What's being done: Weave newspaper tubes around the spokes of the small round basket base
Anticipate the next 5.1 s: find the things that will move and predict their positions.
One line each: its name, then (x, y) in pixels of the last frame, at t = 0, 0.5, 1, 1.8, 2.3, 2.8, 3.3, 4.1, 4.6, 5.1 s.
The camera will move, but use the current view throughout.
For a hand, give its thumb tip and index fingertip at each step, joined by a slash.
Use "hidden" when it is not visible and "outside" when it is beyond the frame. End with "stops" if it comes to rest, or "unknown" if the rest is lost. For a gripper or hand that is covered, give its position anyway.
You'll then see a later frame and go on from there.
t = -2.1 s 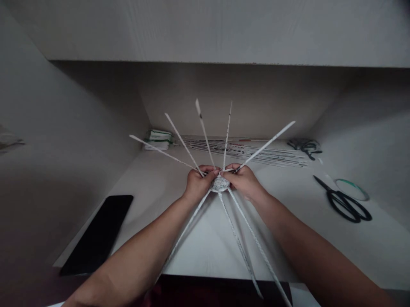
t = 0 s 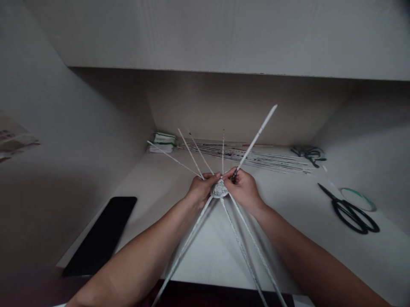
woven newspaper basket base with spokes: (219, 189) (219, 188) (219, 188) (226, 182) (223, 186) (223, 189) (224, 189) (228, 190) stops
left hand: (224, 174)/(217, 177) (224, 176)/(219, 176) (220, 172)/(216, 176) (224, 179)/(217, 177) (221, 178)/(215, 180) (218, 180)/(218, 179) (221, 180)/(220, 179) (221, 179)/(221, 176) (226, 198)/(225, 175) (224, 176)/(221, 170)
right hand: (224, 178)/(224, 178) (221, 178)/(224, 174) (222, 177)/(224, 178) (228, 171)/(230, 171) (223, 176)/(225, 173) (221, 179)/(222, 175) (222, 180)/(223, 177) (226, 181)/(226, 177) stops

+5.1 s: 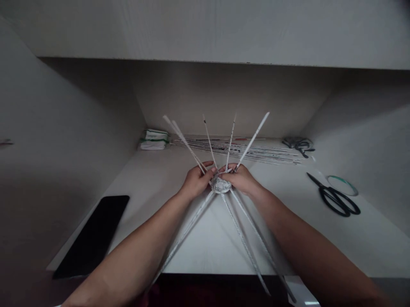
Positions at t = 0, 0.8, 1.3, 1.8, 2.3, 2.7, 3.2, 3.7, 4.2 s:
woven newspaper basket base with spokes: (221, 185) (223, 186) (219, 195) (219, 194) (217, 190) (212, 186) (212, 186) (213, 188) (212, 192)
thin white tape roll with green core: (342, 185) (342, 185) (342, 185) (342, 185) (342, 185) (342, 185) (337, 178) (332, 173) (229, 164)
left hand: (216, 170)/(214, 164) (202, 158)/(203, 158) (218, 184)/(221, 172) (221, 182)/(218, 177) (219, 179)/(214, 177) (216, 176)/(210, 178) (216, 176)/(210, 176) (215, 179)/(209, 179) (219, 178)/(215, 178)
right hand: (219, 177)/(219, 173) (219, 178)/(219, 173) (214, 185)/(214, 183) (215, 185)/(214, 178) (218, 180)/(216, 170) (217, 181)/(215, 170) (301, 171)/(307, 175) (325, 173)/(328, 177) (239, 160)/(239, 158)

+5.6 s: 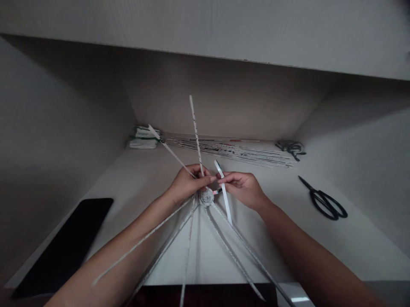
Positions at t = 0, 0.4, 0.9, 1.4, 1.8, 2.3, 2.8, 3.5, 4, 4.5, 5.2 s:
black scissors: (322, 199) (322, 199) (322, 199) (322, 199) (322, 199) (322, 199) (322, 199) (322, 199) (322, 199) (322, 199) (336, 199)
left hand: (217, 178)/(210, 178) (214, 174)/(213, 169) (215, 175)/(213, 174) (215, 174)/(214, 176) (215, 174)/(212, 177) (217, 174)/(212, 177) (212, 170)/(206, 172) stops
right hand: (220, 186)/(219, 182) (219, 189)/(215, 185) (219, 189)/(214, 186) (218, 189)/(212, 188) (219, 189)/(213, 188) (220, 188)/(212, 186) (220, 192)/(218, 193) (222, 191)/(219, 192) (227, 196)/(217, 202) (241, 186)/(231, 183) (320, 198)/(330, 199)

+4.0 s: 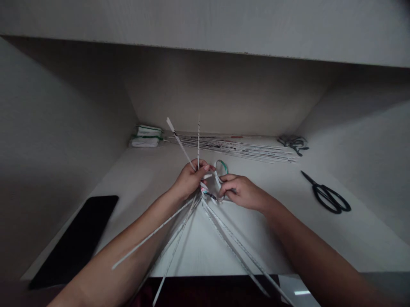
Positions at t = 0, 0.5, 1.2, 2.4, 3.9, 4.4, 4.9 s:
woven newspaper basket base with spokes: (204, 191) (204, 189) (204, 191) (206, 195) (204, 194) (208, 199) (209, 200)
thin white tape roll with green core: (221, 169) (219, 171) (216, 173) (220, 175) (212, 191) (218, 199) (215, 205)
black scissors: (325, 194) (325, 194) (340, 194) (264, 178) (241, 188) (253, 196) (251, 197)
left hand: (214, 165)/(208, 169) (213, 165)/(208, 169) (213, 165)/(208, 169) (215, 167)/(213, 172) (215, 167)/(210, 170) (221, 174)/(216, 176) (220, 174)/(217, 177)
right hand: (228, 192)/(219, 198) (242, 182)/(232, 179) (324, 193)/(333, 193) (248, 179)/(250, 177) (227, 194)/(236, 195) (238, 202)/(255, 198) (239, 204)/(258, 198)

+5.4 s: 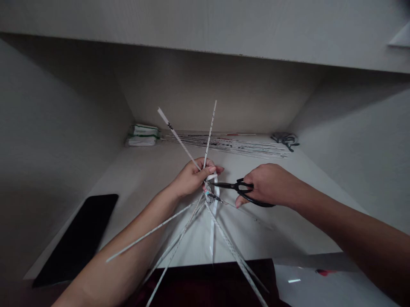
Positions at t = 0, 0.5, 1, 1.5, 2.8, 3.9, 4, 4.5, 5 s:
thin white tape roll with green core: (216, 194) (218, 183) (222, 185) hidden (317, 176) stops
black scissors: (247, 189) (261, 185) (240, 179) (320, 178) (276, 171) stops
right hand: (234, 198)/(256, 194) (246, 188)/(249, 189) (224, 186)/(228, 186) (313, 177)/(322, 184) (215, 175)/(216, 177) (217, 174)/(217, 175) stops

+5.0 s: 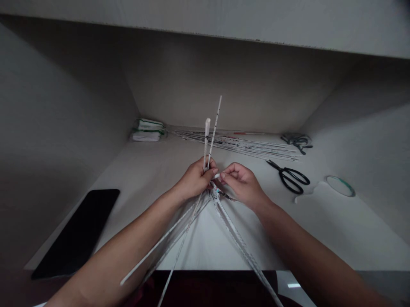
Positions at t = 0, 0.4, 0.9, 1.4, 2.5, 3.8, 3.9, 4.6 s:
left hand: (220, 170)/(215, 171) (221, 170)/(215, 170) (220, 170)/(215, 171) (220, 172)/(217, 172) (224, 175)/(220, 177) (221, 181)/(221, 178) stops
right hand: (220, 174)/(224, 176) (222, 173)/(224, 174) (218, 177)/(223, 173) (219, 176)/(224, 175) (222, 179)/(224, 174) (222, 181)/(222, 180) (223, 181)/(222, 180) (227, 180)/(219, 182)

